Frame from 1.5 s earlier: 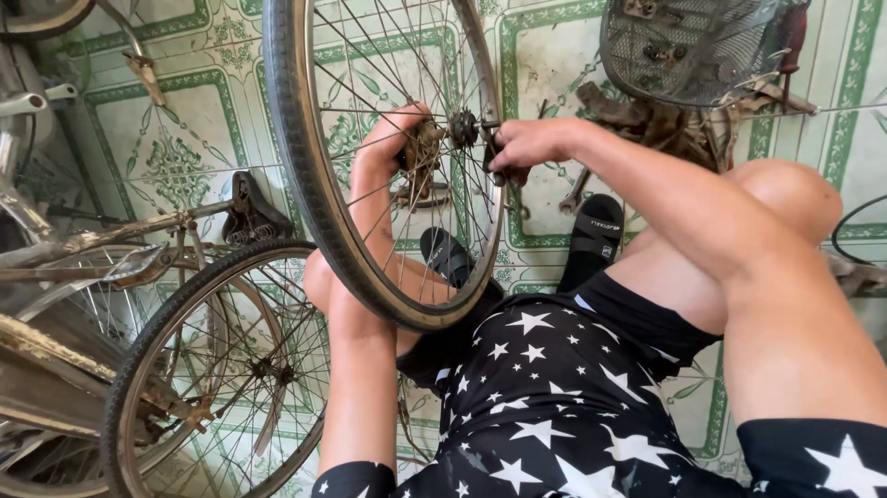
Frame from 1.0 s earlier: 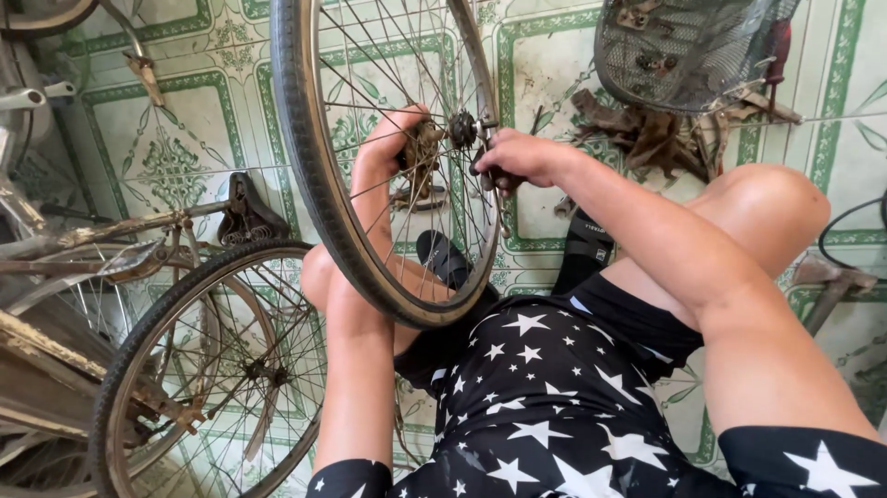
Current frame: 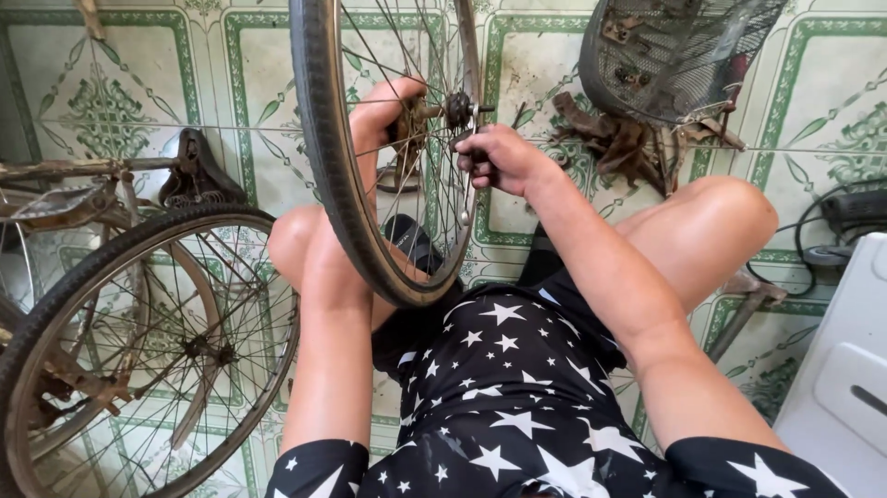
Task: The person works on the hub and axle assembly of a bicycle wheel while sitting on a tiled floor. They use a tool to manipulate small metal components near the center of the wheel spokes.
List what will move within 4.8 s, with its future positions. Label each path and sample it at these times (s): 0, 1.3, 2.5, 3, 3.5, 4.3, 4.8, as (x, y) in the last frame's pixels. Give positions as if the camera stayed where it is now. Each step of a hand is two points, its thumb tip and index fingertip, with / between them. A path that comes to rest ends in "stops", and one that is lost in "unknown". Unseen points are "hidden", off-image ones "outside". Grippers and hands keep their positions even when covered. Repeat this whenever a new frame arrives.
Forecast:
bicycle wheel with black tire: (423, 113) (405, 88) (405, 118) (406, 125) (400, 133) (391, 121) (399, 127)
metal wrench: (468, 166) hidden (490, 61) (493, 158) (485, 156) (479, 162) (495, 66)
left hand: (406, 106)/(428, 91) (373, 131)/(391, 90) (411, 90)/(414, 100) (397, 110)/(404, 115) (407, 104)/(408, 126) (394, 100)/(398, 97) (400, 97)/(401, 105)
right hand: (462, 147)/(469, 151) outside (489, 91)/(474, 72) (474, 152)/(493, 154) (466, 153)/(483, 161) (474, 153)/(479, 142) (484, 95)/(469, 74)

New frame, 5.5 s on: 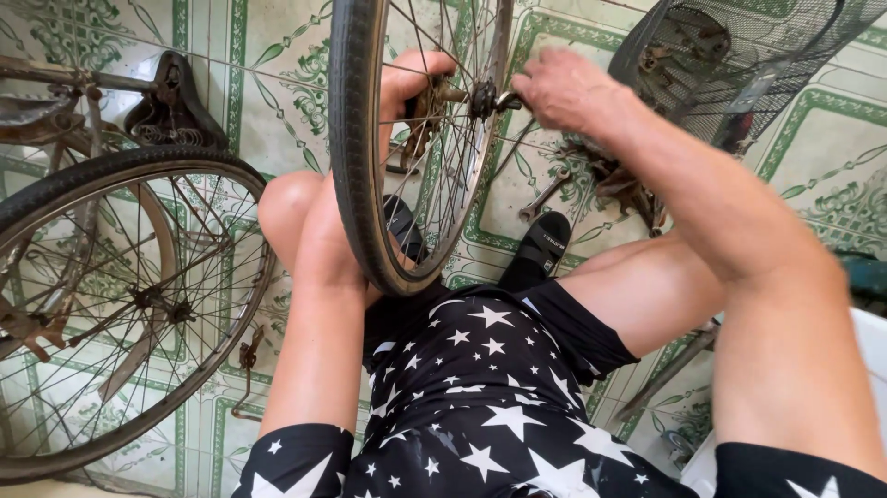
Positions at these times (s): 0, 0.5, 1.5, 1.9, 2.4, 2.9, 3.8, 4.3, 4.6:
bicycle wheel with black tire: (441, 98) (442, 94) (454, 87) (447, 89) (448, 83) (454, 85) (450, 87) (456, 73) (438, 60)
metal wrench: (534, 86) (517, 130) (544, 143) (567, 51) (530, 58) (514, 142) (494, 155) (588, 84) (564, 77)
left hand: (437, 90)/(457, 74) (438, 81)/(460, 69) (448, 78)/(464, 65) (455, 55)/(455, 66) (447, 59)/(457, 50) (451, 74)/(462, 60) (463, 49)/(461, 60) (465, 50)/(465, 59) (454, 34)/(454, 44)
right hand: (535, 92)/(536, 90) (505, 132)/(518, 141) (536, 146)/(537, 138) (556, 66)/(552, 50) (538, 66)/(529, 60) (504, 133)/(502, 140) (489, 141)/(490, 144) (569, 84)/(566, 66) (559, 92)/(552, 71)

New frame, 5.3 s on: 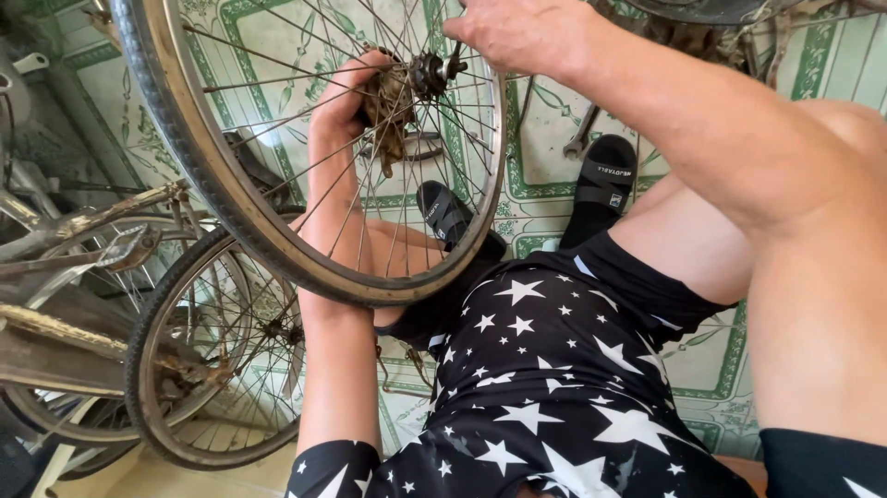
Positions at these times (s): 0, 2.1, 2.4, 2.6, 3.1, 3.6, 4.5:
bicycle wheel with black tire: (374, 83) (398, 84) (390, 89) (392, 96) (388, 100) stops
metal wrench: (459, 41) hidden (464, 46) (479, 91) (467, 141) (453, 158) (499, 66)
left hand: (381, 56)/(385, 70) (387, 71)/(393, 78) (385, 72)/(391, 80) (385, 69)/(392, 77) (388, 67)/(396, 73) (388, 71)/(395, 90) (373, 81)/(385, 95)

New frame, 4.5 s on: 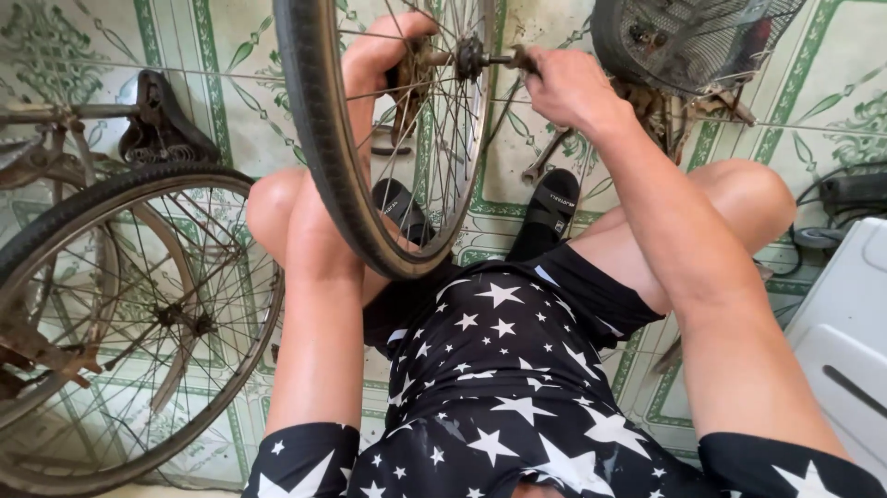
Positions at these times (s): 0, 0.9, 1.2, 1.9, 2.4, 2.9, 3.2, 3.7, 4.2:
bicycle wheel with black tire: (423, 62) (421, 69) (430, 58) (413, 69) (410, 88) (414, 95) (413, 95) (418, 86) (427, 61)
metal wrench: (531, 64) (492, 130) (495, 120) (517, 86) (505, 49) (492, 71) (480, 135) (480, 141) (527, 123)
left hand: (416, 35)/(421, 54) (411, 29)/(416, 48) (407, 28)/(412, 45) (422, 28)/(427, 45) (422, 27)/(427, 43) (422, 28)/(427, 44) (424, 34)/(429, 49) (426, 25)/(429, 40) (434, 26)/(436, 40)
right hand: (527, 79)/(530, 69) (483, 109)/(490, 117) (485, 101)/(492, 111) (503, 94)/(508, 92) (517, 55)/(501, 44) (503, 62)/(503, 57) (477, 126)/(481, 129) (466, 120)/(476, 123) (532, 92)/(531, 95)

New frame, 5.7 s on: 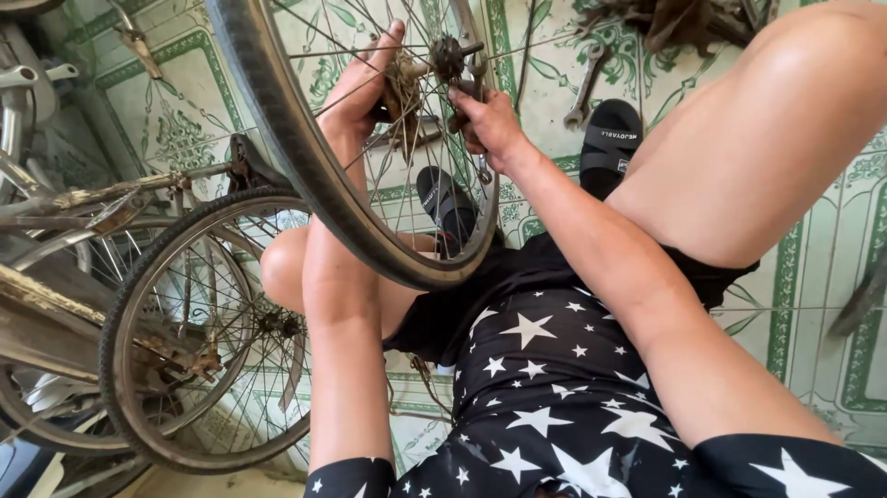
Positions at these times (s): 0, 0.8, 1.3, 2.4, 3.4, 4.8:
bicycle wheel with black tire: (395, 66) (387, 65) (382, 64) (386, 110) (399, 105) (404, 113)
metal wrench: (477, 118) (480, 111) (478, 108) (499, 107) (464, 133) (494, 96)
left hand: (393, 28)/(410, 51) (394, 39)/(398, 47) (394, 44)/(400, 51) (367, 89)/(373, 76) (375, 71)/(377, 62) (403, 85)/(401, 96)
right hand: (453, 93)/(456, 99) (450, 95)/(451, 97) (449, 94)/(451, 93) (491, 116)/(490, 108) (450, 109)/(443, 125) (485, 108)/(476, 104)

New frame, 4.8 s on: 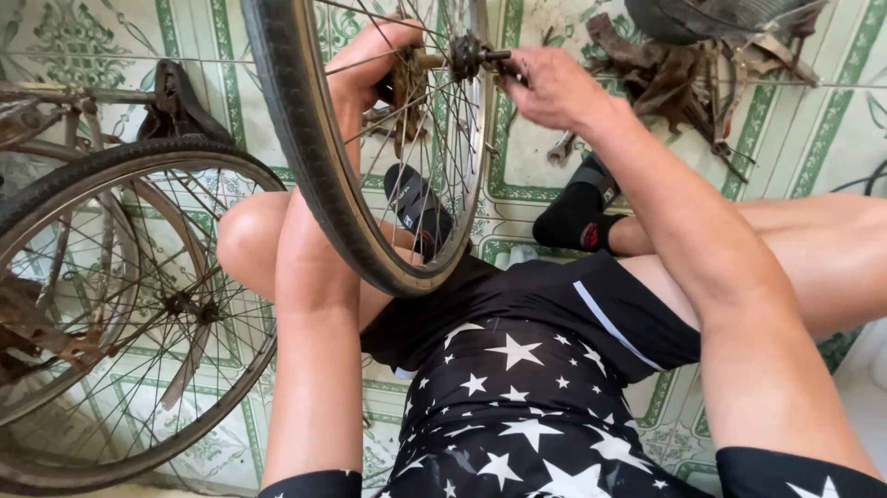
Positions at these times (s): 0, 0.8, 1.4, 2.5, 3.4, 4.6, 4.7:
bicycle wheel with black tire: (413, 66) (414, 59) (405, 41) (405, 47) (498, 88) (436, 51) (416, 42)
metal wrench: (513, 75) (482, 118) (525, 54) (506, 65) (547, 125) (556, 77) (549, 53)
left hand: (419, 35)/(414, 47) (405, 17)/(409, 13) (408, 8)/(409, 21) (407, 15)/(405, 33) (493, 46)/(498, 56) (415, 18)/(433, 19) (416, 1)/(425, 14)
right hand: (501, 85)/(490, 78) (475, 97)/(474, 104) (520, 58)/(510, 38) (492, 70)/(481, 55) (548, 100)/(542, 111) (554, 85)/(545, 63) (552, 66)/(538, 41)

